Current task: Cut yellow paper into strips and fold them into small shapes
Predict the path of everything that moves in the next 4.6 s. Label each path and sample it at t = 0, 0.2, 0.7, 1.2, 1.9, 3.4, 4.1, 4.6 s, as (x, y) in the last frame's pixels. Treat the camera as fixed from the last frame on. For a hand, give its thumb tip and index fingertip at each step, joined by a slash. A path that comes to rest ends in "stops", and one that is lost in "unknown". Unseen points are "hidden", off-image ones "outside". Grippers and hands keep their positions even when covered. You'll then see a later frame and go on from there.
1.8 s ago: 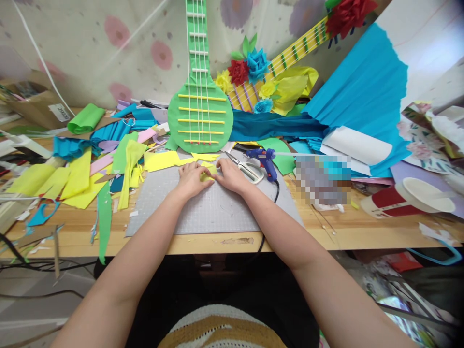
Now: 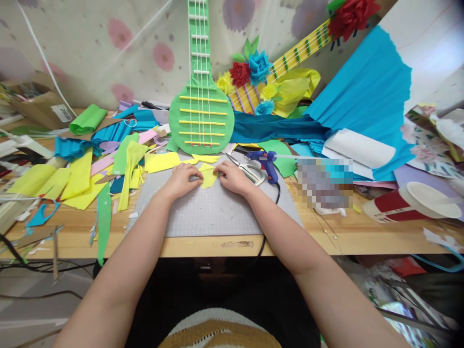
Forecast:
right hand: (223, 176)/(214, 174) (221, 177)/(211, 178) (222, 179)/(212, 179) (214, 185)/(210, 179) (217, 178)/(213, 178) (213, 181)/(214, 181) stops

